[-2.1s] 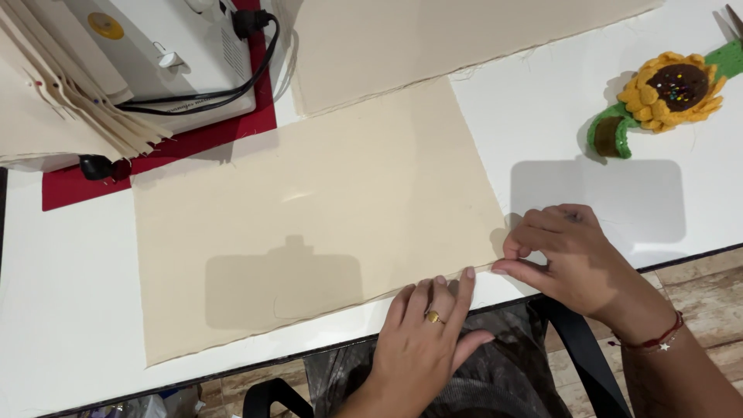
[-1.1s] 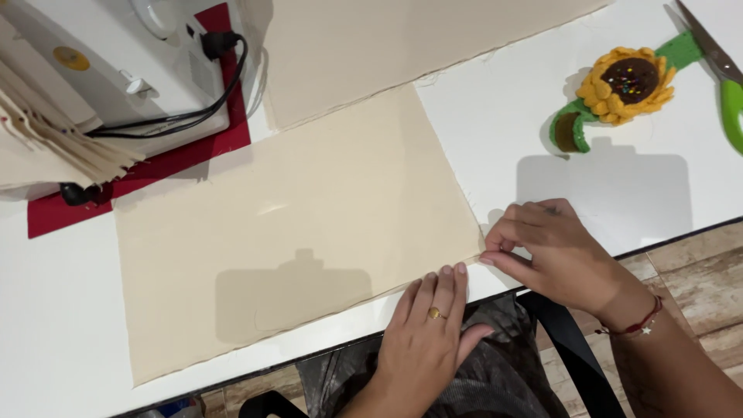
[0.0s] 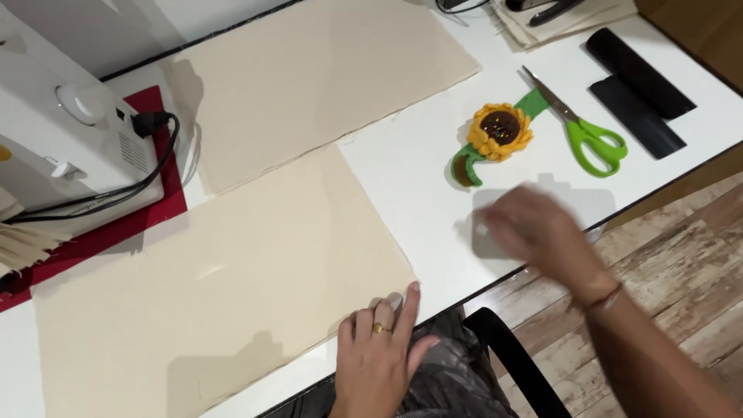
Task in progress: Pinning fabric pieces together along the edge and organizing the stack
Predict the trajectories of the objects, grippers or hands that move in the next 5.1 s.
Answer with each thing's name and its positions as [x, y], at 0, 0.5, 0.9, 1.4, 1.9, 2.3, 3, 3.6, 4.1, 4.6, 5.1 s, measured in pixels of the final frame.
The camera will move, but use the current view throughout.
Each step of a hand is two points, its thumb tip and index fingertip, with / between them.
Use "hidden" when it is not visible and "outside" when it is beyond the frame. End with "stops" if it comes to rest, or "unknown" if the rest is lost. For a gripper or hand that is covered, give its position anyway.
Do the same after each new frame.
red-headed sewing pin: hidden hidden hidden hidden hidden hidden hidden [243, 282] [280, 267] stops
black-headed sewing pin: hidden hidden hidden hidden hidden hidden hidden [250, 277] [283, 269] stops
black-headed sewing pin: hidden hidden hidden hidden hidden hidden hidden [254, 280] [287, 267] stops
left hand: [439, 334]/[413, 285] [432, 323]/[411, 284] [433, 322]/[411, 286] [433, 322]/[412, 286] [433, 321]/[411, 285] [433, 319]/[410, 286] [453, 363]/[440, 303] [235, 400]/[211, 368] outside/[179, 396] outside outside
right hand: [491, 225]/[484, 213] [509, 130]/[506, 122] [509, 133]/[517, 130] [518, 137]/[524, 132] [517, 140]/[506, 116] [498, 138]/[491, 124] [468, 126]/[464, 124] [267, 263]/[264, 258] [353, 243]/[333, 214] [256, 417]/[226, 412] outside/[207, 414]

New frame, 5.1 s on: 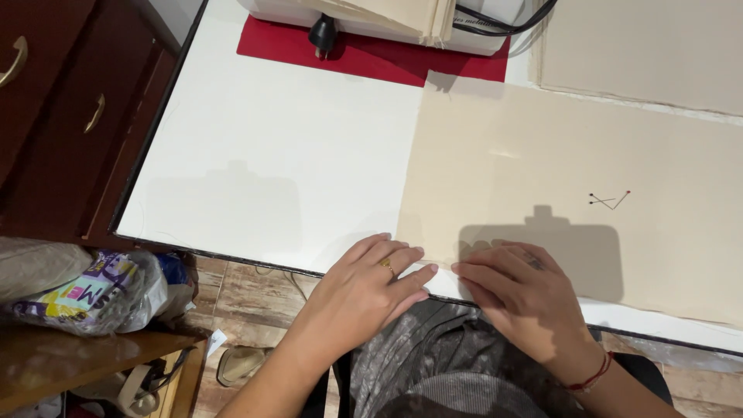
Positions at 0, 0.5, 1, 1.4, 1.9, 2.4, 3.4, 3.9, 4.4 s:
left hand: [427, 292]/[431, 271] [412, 255]/[424, 256] [428, 260]/[423, 253] [420, 251]/[404, 247] [409, 253]/[407, 249] [417, 296]/[416, 251] [442, 344]/[466, 259] [453, 357]/[482, 262] [444, 362]/[483, 268]
right hand: [460, 281]/[457, 271] [459, 276]/[453, 266] [446, 266]/[456, 263] [449, 262]/[458, 263] [450, 259]/[461, 267] [447, 264]/[463, 264] [493, 278]/[503, 275] [495, 269]/[513, 273] [632, 203]/[616, 194]

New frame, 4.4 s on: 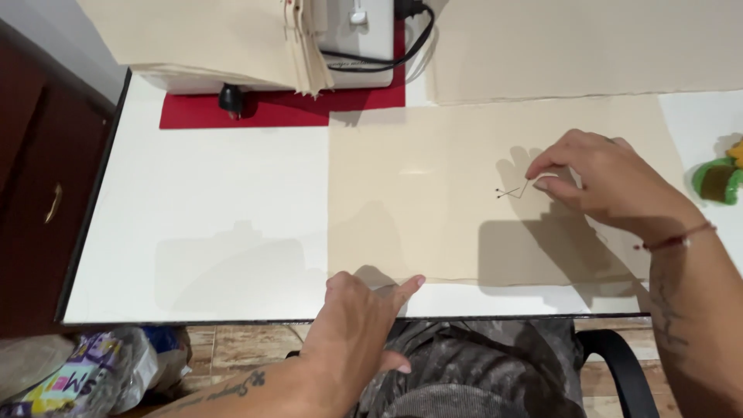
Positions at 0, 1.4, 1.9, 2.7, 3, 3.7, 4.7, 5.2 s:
red-headed sewing pin: [524, 187] [407, 274] [401, 276] [395, 276] [395, 277] [397, 279] [385, 285] [385, 285]
left hand: [400, 377]/[422, 278] [390, 346]/[370, 276] [386, 338]/[352, 281] [406, 336]/[374, 280] [411, 333]/[381, 280] [412, 329]/[387, 281] [388, 335]/[368, 290] [446, 334]/[423, 285]
right hand: [538, 191]/[526, 184] [422, 276]/[412, 280] [427, 275]/[410, 278] [413, 269]/[403, 276] [414, 274]/[405, 275] [411, 280]/[407, 273] [453, 301]/[455, 278] [456, 287]/[460, 283]

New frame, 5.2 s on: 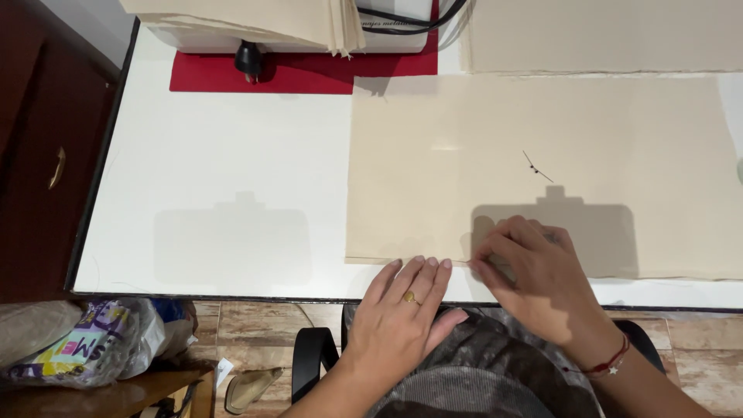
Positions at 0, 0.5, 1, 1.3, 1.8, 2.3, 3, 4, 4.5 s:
cream fabric panel with folded hem: [541, 170] [539, 170] [537, 173] [533, 174] [530, 177] [524, 178] [515, 180] [502, 180] [487, 171]
left hand: [468, 313]/[447, 262] [478, 320]/[460, 263] [489, 324]/[483, 263] [500, 326]/[481, 262] [510, 316]/[500, 264] [529, 323]/[522, 263] [561, 328]/[546, 267] [598, 341]/[582, 265] [597, 343]/[594, 265]
right hand: [479, 266]/[483, 262] [499, 268]/[504, 265] [511, 270]/[518, 266] [511, 263]/[528, 262] [535, 269]/[542, 262] [552, 273]/[560, 268] [587, 273]/[590, 270] [607, 268]/[613, 273] [577, 210]/[575, 209]

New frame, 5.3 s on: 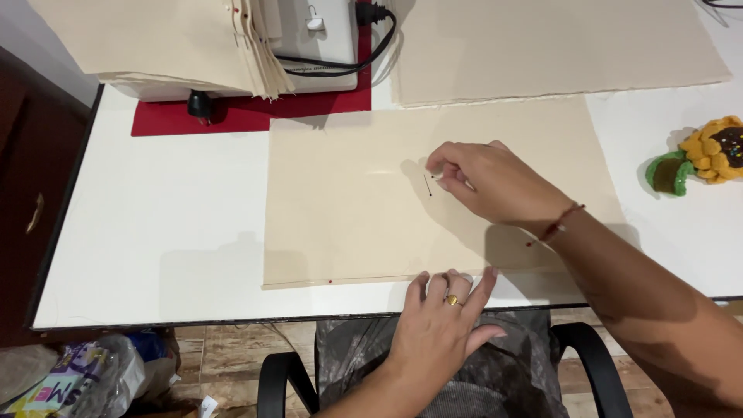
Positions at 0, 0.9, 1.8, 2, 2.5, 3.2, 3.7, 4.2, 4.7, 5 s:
black-headed sewing pin: [438, 175] hidden [486, 268] [482, 269] [473, 269] [473, 265] [472, 267] [470, 267] [458, 273] [385, 276]
left hand: [504, 332]/[489, 268] [503, 328]/[489, 266] [473, 315]/[459, 272] [473, 316]/[460, 272] [469, 316]/[457, 286] [482, 324]/[460, 297] [481, 325]/[463, 294] [482, 327]/[465, 292] [448, 311]/[435, 289] [434, 308]/[420, 285]
right hand: [444, 178]/[432, 174] [509, 262]/[505, 249] [503, 281]/[490, 272] [498, 281]/[482, 269] [495, 272]/[475, 263] [488, 264]/[482, 263] [489, 265]/[484, 267] [482, 266]/[476, 266] [480, 293]/[475, 272] [474, 290]/[460, 271]

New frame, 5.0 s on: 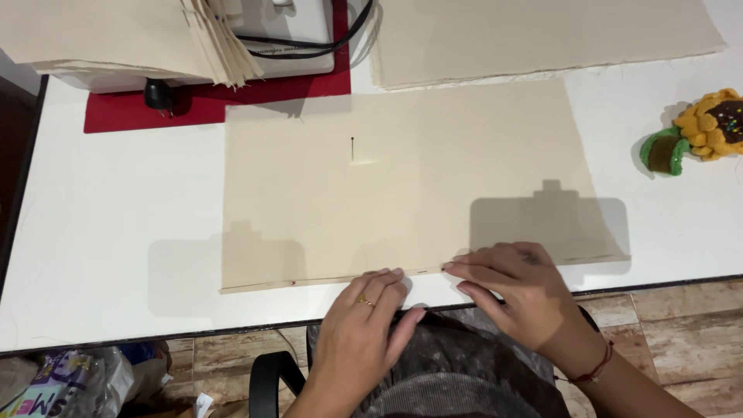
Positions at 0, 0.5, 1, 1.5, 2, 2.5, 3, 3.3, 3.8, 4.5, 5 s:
cream fabric panel with folded hem: [409, 181] [351, 187] stops
left hand: [422, 308]/[408, 284] [392, 319]/[379, 286] [435, 319]/[413, 276] [448, 320]/[426, 270] [460, 322]/[432, 268] [476, 323]/[451, 265] [495, 321]/[473, 265] [501, 328]/[487, 264] [525, 328]/[502, 263] [530, 321]/[517, 260] [542, 321]/[525, 258]
right hand: [464, 284]/[448, 265] [425, 283]/[428, 263] [436, 268]/[439, 264] [457, 269]/[459, 262] [468, 268]/[475, 264] [487, 267]/[495, 262] [507, 267]/[516, 261] [520, 261]/[527, 262] [537, 261]/[539, 259] [536, 260]/[551, 258] [547, 263]/[547, 256]

